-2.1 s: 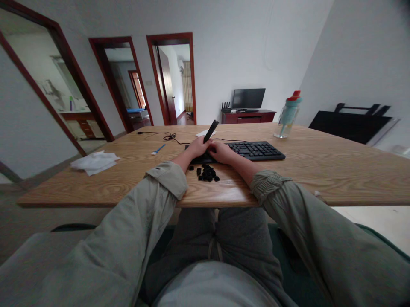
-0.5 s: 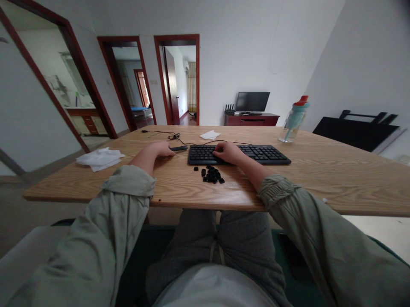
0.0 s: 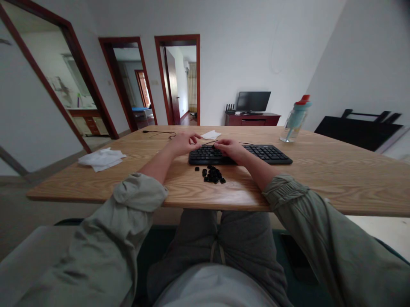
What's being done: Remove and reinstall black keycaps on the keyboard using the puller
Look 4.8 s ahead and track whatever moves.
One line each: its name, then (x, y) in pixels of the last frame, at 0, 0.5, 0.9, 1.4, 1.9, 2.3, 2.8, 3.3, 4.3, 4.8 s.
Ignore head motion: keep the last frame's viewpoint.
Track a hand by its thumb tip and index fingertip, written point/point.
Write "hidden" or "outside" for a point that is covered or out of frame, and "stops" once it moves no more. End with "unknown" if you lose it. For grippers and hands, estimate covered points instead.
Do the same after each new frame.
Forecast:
black keycap: hidden (214, 142) (214, 143) (212, 141) (217, 141) (213, 151) (212, 152) (212, 152) (210, 151) (212, 148)
left hand: (199, 146)/(199, 140) (214, 146)/(214, 144) (214, 146)/(214, 144) (211, 147)/(211, 145) (201, 141)/(202, 141) (197, 144)/(197, 145) (201, 146)/(201, 147) (210, 153)/(211, 153) (207, 151)/(209, 153) (211, 150)/(213, 148)
right hand: (214, 145)/(213, 147) (216, 142)/(216, 143) (216, 144)/(217, 144) (213, 143)/(213, 143) (219, 142)/(218, 141) (216, 153)/(214, 153) (215, 154)/(212, 153) (216, 154)/(212, 153) (217, 154)/(211, 153) (213, 148)/(210, 149)

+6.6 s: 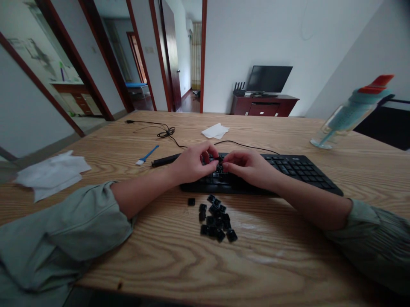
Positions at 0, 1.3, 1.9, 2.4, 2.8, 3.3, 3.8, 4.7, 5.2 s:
black keycap: (220, 159) (197, 146) (209, 155) (212, 160) (214, 159) (217, 155) (226, 161) (220, 172) (219, 172)
left hand: (215, 163)/(217, 158) (202, 152)/(196, 143) (209, 160)/(207, 156) (206, 162)/(210, 160) (209, 165)/(211, 158) (214, 162)/(220, 151) (223, 165)/(228, 159) (219, 174)/(219, 175) (218, 173)/(218, 175)

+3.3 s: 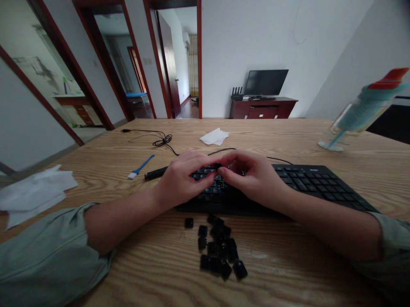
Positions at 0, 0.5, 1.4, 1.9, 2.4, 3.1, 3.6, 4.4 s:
black keycap: (217, 166) (227, 173) (221, 184) stops
left hand: (213, 174)/(220, 161) (225, 178)/(230, 171) (221, 187)/(221, 187) (219, 186)/(220, 187) (211, 186)/(221, 186) (209, 186)/(220, 187) (209, 185)/(219, 186) (208, 184)/(214, 188)
right hand: (218, 172)/(218, 169) (237, 160)/(235, 162) (246, 162)/(246, 164) (242, 170)/(237, 168) (227, 187)/(223, 186) stops

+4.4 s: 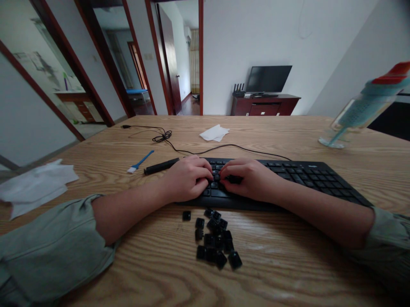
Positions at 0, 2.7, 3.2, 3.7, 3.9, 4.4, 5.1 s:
black keycap puller tool: (161, 166) (154, 166) (152, 166) (158, 165) (156, 161) (282, 179) (250, 168)
left hand: (205, 178)/(212, 183) (157, 174)/(164, 163) (149, 177)/(159, 165) (151, 173)/(157, 166) (153, 167)/(155, 164) (225, 170)/(220, 159) (216, 181)/(217, 178)
right hand: (225, 184)/(220, 183) (345, 164)/(351, 168) (338, 165)/(338, 169) (332, 164)/(333, 168) (339, 155)/(339, 154) (210, 162)/(207, 165) (215, 159)/(213, 158)

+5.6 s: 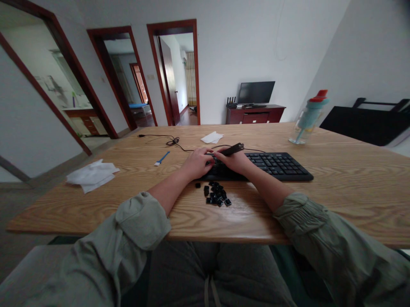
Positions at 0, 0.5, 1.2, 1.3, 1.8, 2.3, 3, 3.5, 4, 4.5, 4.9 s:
black keycap puller tool: (231, 150) (232, 148) (232, 159) (232, 156) (232, 151) (228, 150) (233, 171) (234, 162) (233, 164) (233, 168) (235, 161)
right hand: (215, 153)/(213, 156) (216, 153)/(215, 157) (217, 159)/(214, 160) (216, 156)/(213, 158) (218, 153)/(216, 158) (217, 155)/(215, 157) (220, 170)/(216, 169) (221, 164)/(218, 165) (221, 163)/(219, 163) (222, 163)/(220, 163) (222, 161)/(220, 160)

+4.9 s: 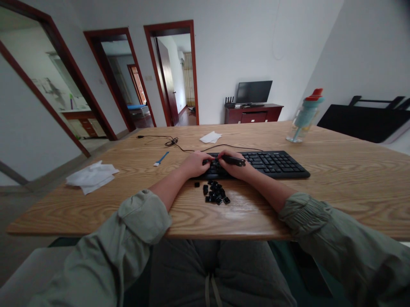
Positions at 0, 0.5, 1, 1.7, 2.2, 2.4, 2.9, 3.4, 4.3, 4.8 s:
black keycap puller tool: (233, 160) (234, 157) (238, 147) (236, 149) (236, 149) (236, 149) (233, 147) (228, 143) (229, 164) (230, 155)
left hand: (209, 164)/(216, 160) (211, 165)/(216, 164) (211, 159)/(214, 156) (212, 163)/(216, 162) (211, 164)/(214, 163) (211, 164)/(215, 163) (212, 164)/(216, 165) (211, 164)/(214, 163) (213, 168)/(214, 171) (214, 166)/(215, 167)
right hand: (221, 161)/(219, 160) (220, 160)/(217, 161) (220, 154)/(221, 151) (223, 155)/(224, 155) (225, 154)/(226, 155) (225, 155)/(225, 155) (223, 155)/(224, 154) (220, 151)/(222, 148) (221, 169)/(222, 166) (222, 162)/(223, 159)

